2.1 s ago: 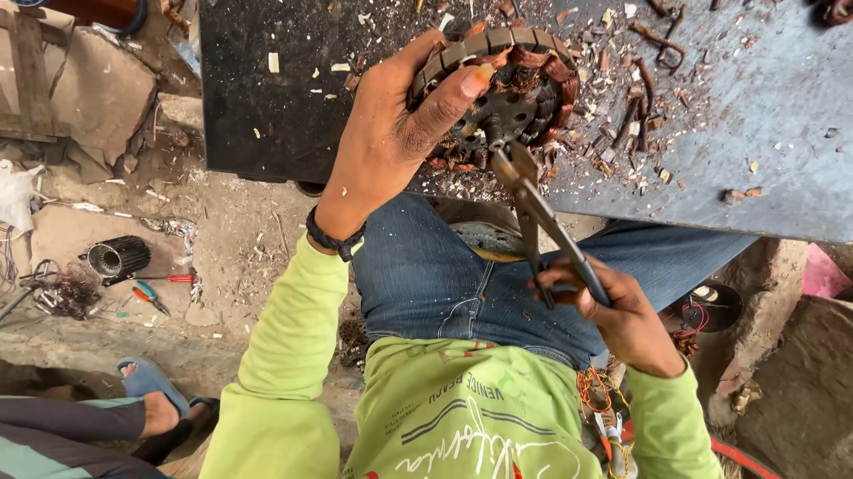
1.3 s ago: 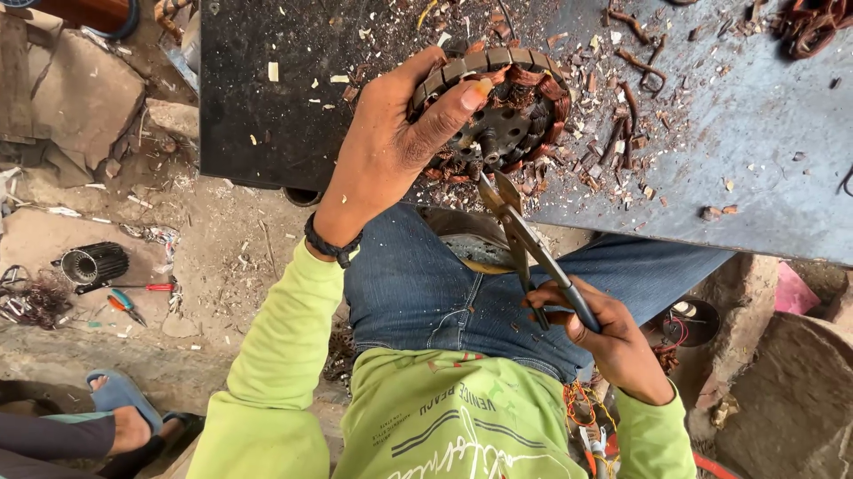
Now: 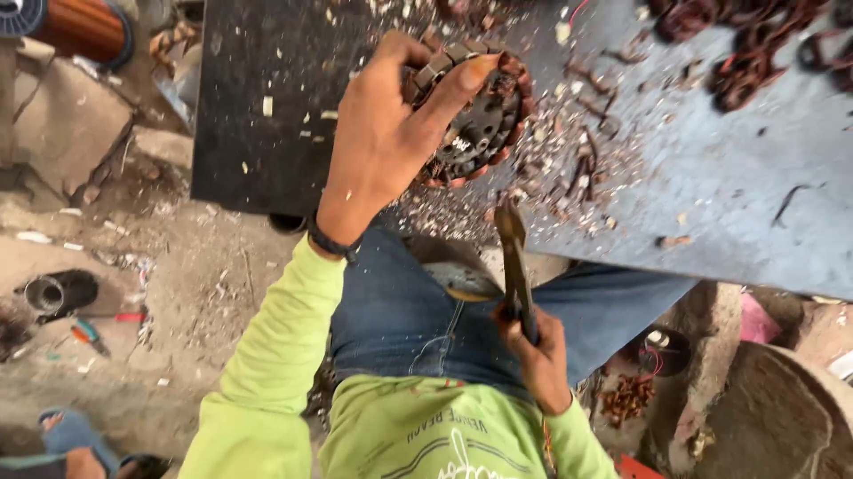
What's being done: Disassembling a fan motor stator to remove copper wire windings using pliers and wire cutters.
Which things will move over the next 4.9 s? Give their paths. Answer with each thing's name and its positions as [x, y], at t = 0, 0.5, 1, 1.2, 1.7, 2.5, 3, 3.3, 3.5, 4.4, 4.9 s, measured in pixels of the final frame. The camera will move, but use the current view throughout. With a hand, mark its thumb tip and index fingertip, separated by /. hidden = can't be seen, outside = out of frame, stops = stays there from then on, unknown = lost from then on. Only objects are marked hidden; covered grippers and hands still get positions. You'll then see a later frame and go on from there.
fan motor stator with copper windings: [469, 114] [498, 81] [479, 103] [475, 102] [459, 118] [460, 115] [464, 113] [465, 112] [465, 113] [492, 124] [498, 124]
large metal wire cutters: [514, 263] [522, 259] [516, 262] [519, 262] [494, 262] [473, 251] [478, 249] [487, 240] [485, 237] [530, 252] [508, 253]
left hand: [477, 86]/[427, 75] [482, 184]/[504, 151] [469, 177]/[473, 144] [451, 167]/[467, 149] [442, 187]/[426, 149] [434, 126]/[411, 55] [432, 128]/[416, 56] [437, 131]/[420, 56] [437, 132]/[417, 56] [474, 130]/[450, 131] [495, 130]/[469, 109]
right hand: [506, 320]/[498, 318] [504, 315]/[496, 313] [503, 319]/[498, 315] [497, 332]/[516, 301] [505, 348]/[487, 334] [504, 340]/[473, 323] [508, 327]/[488, 330] [513, 319]/[500, 317] [518, 305]/[506, 274] [494, 344]/[517, 323] [501, 353]/[477, 309]

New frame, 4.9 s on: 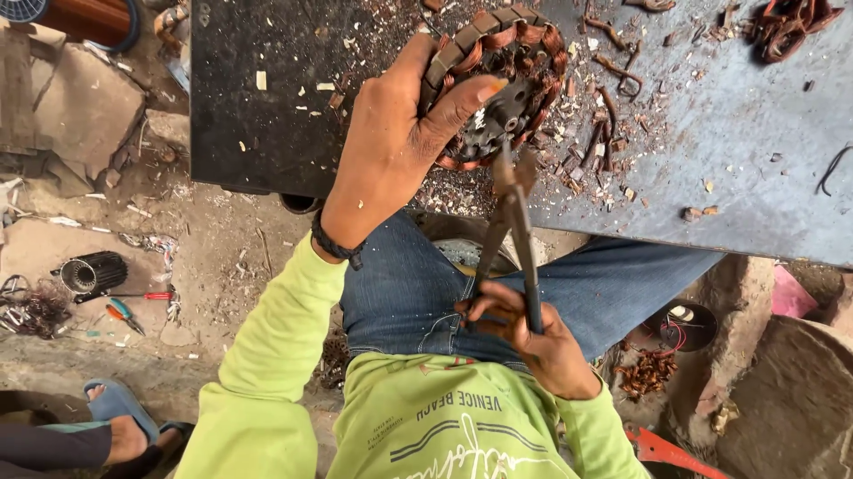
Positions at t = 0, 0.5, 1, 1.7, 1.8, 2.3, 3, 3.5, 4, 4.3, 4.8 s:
fan motor stator with copper windings: [493, 88] [489, 86] [477, 96] [496, 87] [496, 88] [486, 102] [491, 102] [491, 105] [461, 104] [476, 109] [476, 104]
large metal wire cutters: [513, 229] [483, 233] [482, 223] [483, 227] [478, 225] [485, 240] [491, 229] [492, 225] [477, 233] [486, 238] [492, 229]
left hand: [488, 94]/[463, 74] [477, 97]/[450, 68] [452, 114]/[440, 98] [484, 66]/[483, 81] [442, 82]/[460, 92] [461, 83]/[448, 114] [464, 81]/[453, 99] [466, 100]/[460, 105] [400, 112]/[403, 140] [445, 95]/[438, 114] [448, 92]/[426, 120]
right hand: [506, 331]/[482, 287] [512, 315]/[474, 293] [499, 292]/[483, 302] [481, 272]/[478, 310] [475, 274]/[473, 311] [463, 319]/[490, 290] [510, 312]/[481, 292] [521, 287]/[491, 298] [492, 286]/[495, 273] [499, 309]/[496, 309] [523, 295]/[502, 296]

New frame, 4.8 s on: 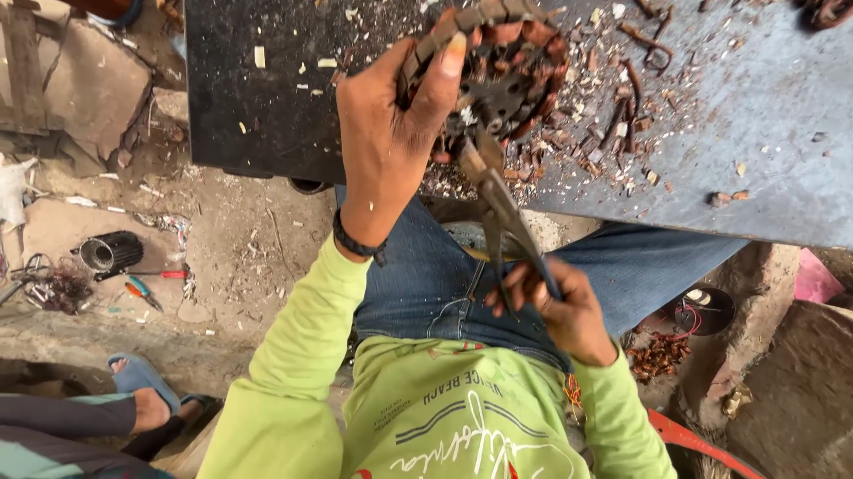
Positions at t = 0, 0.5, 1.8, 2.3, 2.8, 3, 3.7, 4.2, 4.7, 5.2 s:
fan motor stator with copper windings: [484, 80] [479, 81] [480, 76] [486, 68] [489, 74] [488, 74] [474, 77] [462, 79] [475, 85] [479, 97]
large metal wire cutters: [501, 213] [487, 224] [495, 226] [501, 229] [493, 219] [500, 213] [495, 212] [484, 223] [481, 219] [494, 216]
left hand: [451, 66]/[430, 98] [432, 71]/[429, 94] [446, 71]/[434, 104] [496, 68]/[472, 45] [499, 77]/[486, 26] [497, 80]/[489, 34] [463, 76]/[451, 50] [441, 79]/[447, 48] [468, 94]/[456, 69] [470, 110]/[451, 86]
right hand: [532, 282]/[510, 283] [504, 287]/[501, 284] [511, 327]/[474, 300] [519, 330]/[479, 310] [542, 311]/[497, 290] [545, 271]/[519, 238] [500, 289]/[507, 290] [467, 288]/[489, 290] [500, 298]/[464, 285] [504, 272]/[510, 290]

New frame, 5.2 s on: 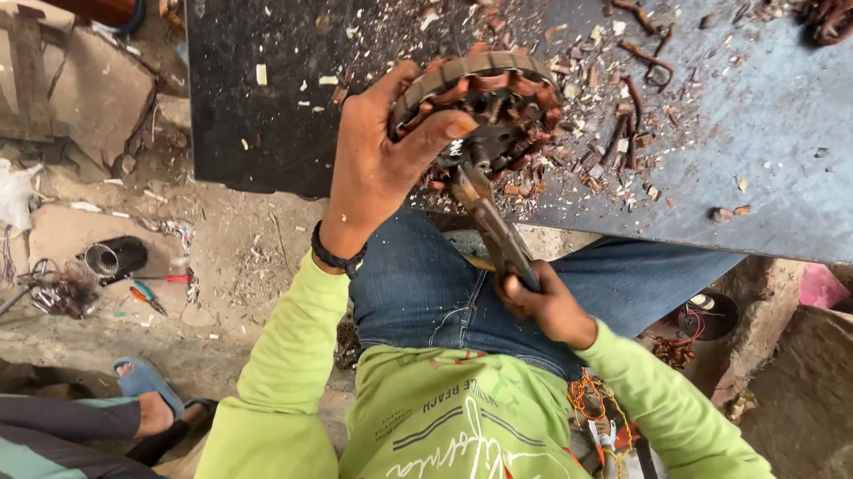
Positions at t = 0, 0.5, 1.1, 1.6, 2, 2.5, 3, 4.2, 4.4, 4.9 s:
fan motor stator with copper windings: [476, 117] [501, 110] [506, 97] [497, 96] [501, 95] [506, 99] [510, 72] [485, 107] [488, 108] [480, 104]
large metal wire cutters: [493, 226] [541, 229] [523, 224] [502, 238] [519, 227] [510, 231] [511, 227] [510, 237] [508, 236] [519, 228]
left hand: [466, 132]/[448, 105] [497, 96]/[447, 34] [488, 94]/[467, 105] [466, 101]/[454, 106] [479, 96]/[475, 70] [482, 89]/[469, 103] [502, 55]/[489, 65] [410, 165]/[388, 153] [496, 95]/[433, 108] [470, 103]/[463, 79]
right hand: [504, 284]/[510, 301] [517, 310]/[497, 313] [520, 315]/[496, 281] [519, 326]/[490, 300] [561, 295]/[535, 283] [523, 297]/[507, 305] [492, 309]/[518, 308] [523, 307]/[502, 312] [517, 310]/[498, 311] [554, 302]/[533, 291]

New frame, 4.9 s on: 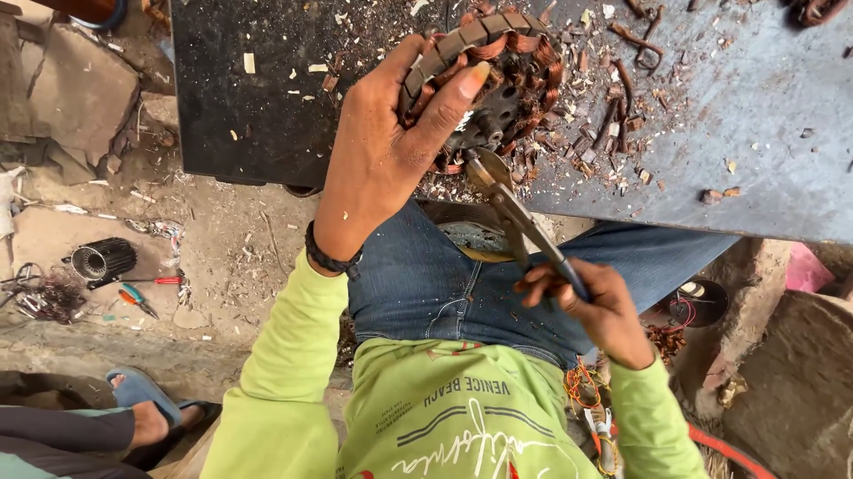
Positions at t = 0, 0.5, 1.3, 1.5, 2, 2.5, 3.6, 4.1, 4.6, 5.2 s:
fan motor stator with copper windings: [481, 90] [485, 101] [483, 98] [464, 110] [464, 115] [464, 114] [470, 79] [479, 76] [484, 81] [486, 74]
large metal wire cutters: [517, 218] [515, 217] [503, 223] [497, 231] [489, 233] [510, 230] [543, 223] [529, 219] [505, 224] [490, 230]
left hand: [473, 88]/[463, 66] [467, 106]/[469, 65] [443, 108]/[449, 87] [447, 100]/[423, 103] [454, 104]/[454, 80] [448, 114]/[446, 89] [442, 92]/[364, 71] [449, 64]/[410, 84] [493, 42]/[485, 26] [485, 52]/[468, 55]
right hand: [553, 290]/[532, 280] [554, 276]/[543, 298] [510, 274]/[514, 295] [505, 261]/[524, 276] [503, 316]/[502, 313] [557, 313]/[531, 306] [506, 320]/[515, 291] [528, 311]/[495, 283] [522, 321]/[487, 294] [513, 329]/[475, 308]

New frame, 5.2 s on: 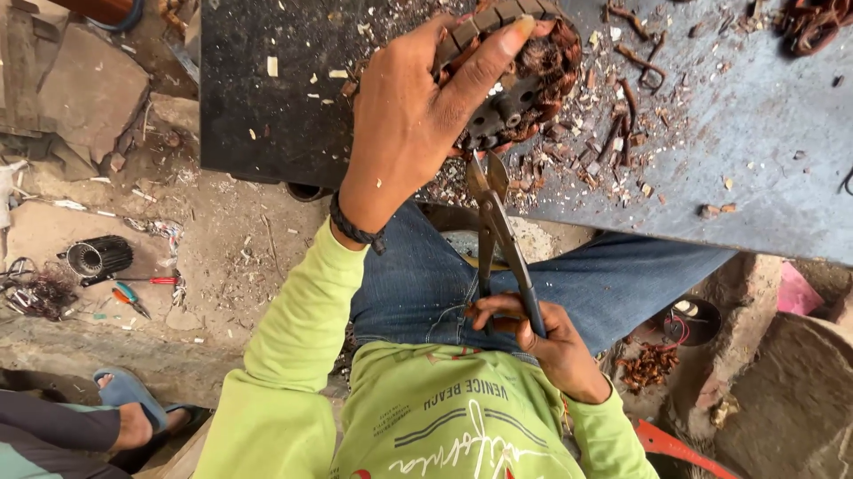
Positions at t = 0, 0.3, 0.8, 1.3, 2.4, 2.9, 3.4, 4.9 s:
fan motor stator with copper windings: [508, 76] [507, 75] [502, 76] [495, 75] [498, 87] [492, 94] [496, 91] [476, 116]
large metal wire cutters: [497, 232] [495, 226] [503, 218] [509, 215] [504, 231] [506, 233] [516, 221] [499, 241]
left hand: [510, 54]/[489, 59] [503, 61]/[491, 59] [501, 54]/[481, 77] [476, 61]/[462, 93] [490, 78]/[494, 68] [485, 83]/[496, 61] [484, 81]/[489, 72] [449, 108]/[458, 102]
right hand: [518, 328]/[480, 308] [516, 317]/[480, 293] [528, 293]/[502, 305] [510, 304]/[507, 302] [506, 321]/[489, 314] [508, 305]/[490, 312] [554, 285]/[541, 261] [492, 306]/[513, 282]

